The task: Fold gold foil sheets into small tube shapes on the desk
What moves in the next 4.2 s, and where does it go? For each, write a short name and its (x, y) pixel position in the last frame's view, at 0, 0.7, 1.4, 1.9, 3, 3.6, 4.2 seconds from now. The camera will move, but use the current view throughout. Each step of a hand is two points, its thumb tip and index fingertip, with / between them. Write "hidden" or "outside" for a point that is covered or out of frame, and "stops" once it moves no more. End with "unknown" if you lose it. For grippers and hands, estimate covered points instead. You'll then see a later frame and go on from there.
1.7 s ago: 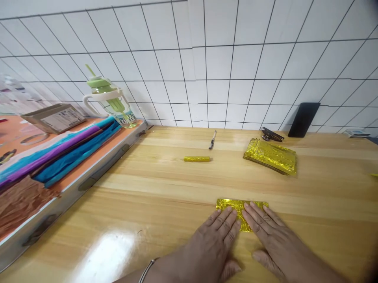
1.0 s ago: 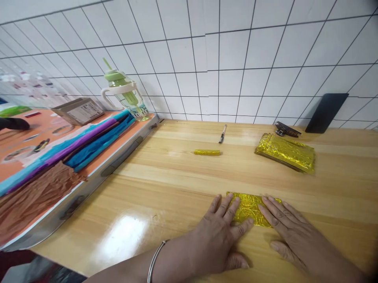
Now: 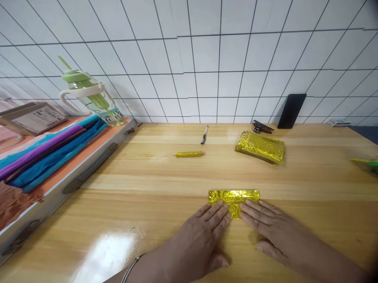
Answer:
gold foil sheet with tan paper backing: (234, 204) (235, 204) (236, 204) (239, 212) (241, 212) (244, 220) (240, 228)
left hand: (231, 263)/(233, 217) (213, 227)/(209, 233) (214, 211)/(217, 187) (215, 217)/(223, 192) (214, 213)/(219, 219) (229, 245)/(238, 215) (233, 247)/(240, 229)
right hand: (257, 244)/(241, 214) (276, 232)/(259, 217) (261, 203)/(257, 187) (264, 210)/(262, 202) (276, 213)/(262, 216) (266, 217)/(259, 224) (260, 231)/(239, 218)

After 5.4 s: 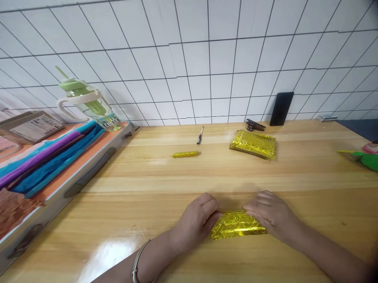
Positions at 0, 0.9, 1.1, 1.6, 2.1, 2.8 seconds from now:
gold foil sheet with tan paper backing: (237, 224) (233, 202) (232, 205) (230, 205) (233, 205) (235, 192)
left hand: (219, 212)/(222, 213) (213, 211)/(214, 215) (218, 222)/(214, 222) (217, 214)/(231, 203) (214, 216)/(230, 203) (221, 227)/(236, 207)
right hand: (250, 211)/(245, 213) (256, 210)/(243, 211) (257, 217)/(245, 216) (251, 213)/(234, 204) (247, 227)/(230, 208) (244, 235)/(233, 200)

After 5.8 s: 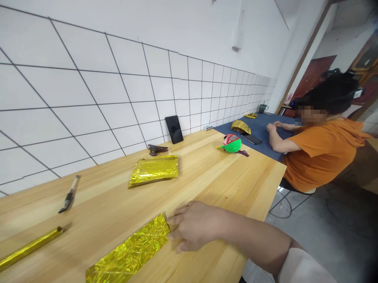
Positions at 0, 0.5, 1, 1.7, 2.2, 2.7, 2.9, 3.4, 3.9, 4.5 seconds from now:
gold foil sheet with tan paper backing: hidden hidden (130, 252) (123, 257) (129, 252) (129, 253) (128, 256) (120, 269) (104, 255) (116, 254)

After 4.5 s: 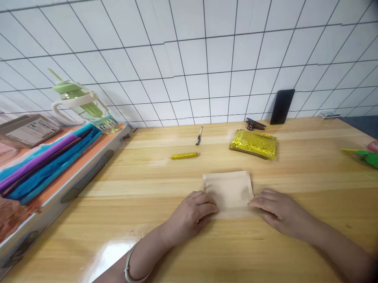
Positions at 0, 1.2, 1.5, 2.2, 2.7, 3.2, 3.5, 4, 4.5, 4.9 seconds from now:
left hand: (211, 215)/(220, 214) (208, 199)/(205, 205) (208, 200)/(204, 205) (207, 198)/(205, 202) (218, 212)/(226, 205) (227, 227)/(228, 204) (228, 230)/(229, 204) stops
right hand: (261, 210)/(250, 210) (248, 199)/(250, 203) (248, 199)/(251, 203) (249, 199)/(250, 201) (249, 198)/(246, 194) (250, 198)/(246, 194) (250, 198)/(245, 194) (251, 198)/(246, 191) stops

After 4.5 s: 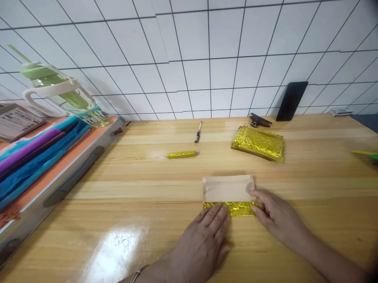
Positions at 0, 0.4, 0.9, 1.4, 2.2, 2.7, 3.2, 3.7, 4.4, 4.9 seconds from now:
left hand: (230, 245)/(232, 215) (230, 246)/(232, 216) (230, 246)/(234, 217) (230, 245)/(234, 217) (230, 245)/(234, 217) (232, 248)/(235, 217) (232, 251)/(233, 218) (214, 245)/(227, 221) (211, 250)/(217, 224) (215, 251)/(212, 223)
right hand: (258, 207)/(252, 196) (258, 205)/(251, 196) (259, 207)/(252, 195) (261, 206)/(253, 195) (264, 212)/(245, 204) (259, 218)/(240, 210) (253, 228)/(238, 214) (279, 226)/(254, 215) (289, 226)/(255, 215) (290, 227)/(255, 215)

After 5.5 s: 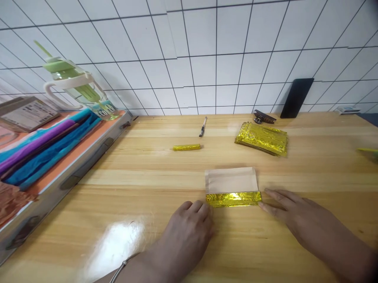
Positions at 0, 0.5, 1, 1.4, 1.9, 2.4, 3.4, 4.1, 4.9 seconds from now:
gold foil sheet with tan paper backing: (233, 188) (232, 188) (232, 188) (233, 188) (233, 187) (233, 188) (243, 203) (244, 212) (239, 229)
left hand: (211, 227)/(209, 224) (221, 243)/(218, 213) (209, 241)/(215, 214) (213, 228)/(219, 207) (220, 227)/(221, 212) (228, 241)/(234, 207) (229, 224)/(226, 200) (223, 222)/(232, 199) (231, 224)/(241, 206)
right hand: (287, 214)/(262, 204) (294, 217)/(262, 204) (292, 215)/(262, 204) (282, 210)/(262, 202) (249, 234)/(233, 212) (251, 236)/(235, 210) (250, 278)/(236, 261) (263, 206)/(247, 201) (255, 238)/(245, 233)

